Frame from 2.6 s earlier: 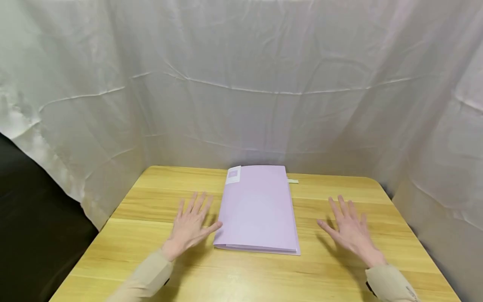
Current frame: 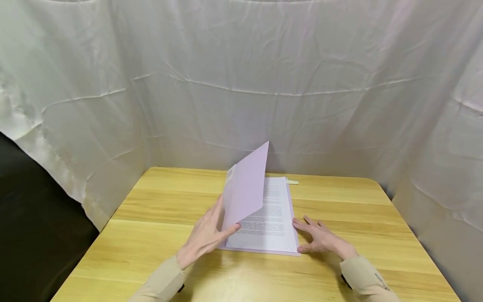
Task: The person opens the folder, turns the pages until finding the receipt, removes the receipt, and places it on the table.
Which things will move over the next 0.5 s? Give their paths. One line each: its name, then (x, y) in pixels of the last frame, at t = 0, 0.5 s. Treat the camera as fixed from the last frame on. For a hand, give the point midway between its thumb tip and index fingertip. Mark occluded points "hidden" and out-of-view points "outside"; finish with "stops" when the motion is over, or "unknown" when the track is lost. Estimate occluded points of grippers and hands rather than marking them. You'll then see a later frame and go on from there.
left hand: (231, 208) (225, 196)

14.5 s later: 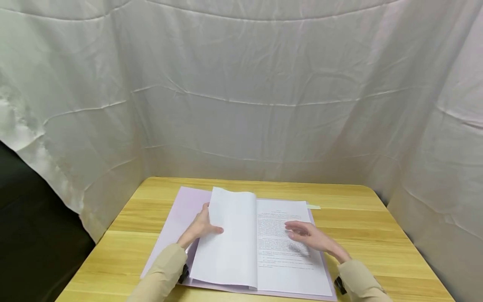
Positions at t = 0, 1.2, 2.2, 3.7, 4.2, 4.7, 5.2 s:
left hand: (218, 217) (218, 220) (229, 226) (234, 229) stops
right hand: (288, 230) (299, 217) (298, 205) (303, 197) (300, 197) (300, 199) (301, 203)

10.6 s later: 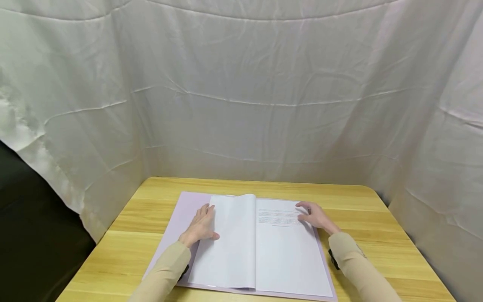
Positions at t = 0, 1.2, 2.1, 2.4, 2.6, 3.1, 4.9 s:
left hand: (218, 221) (224, 226) stops
right hand: (298, 212) (301, 202) (304, 200) stops

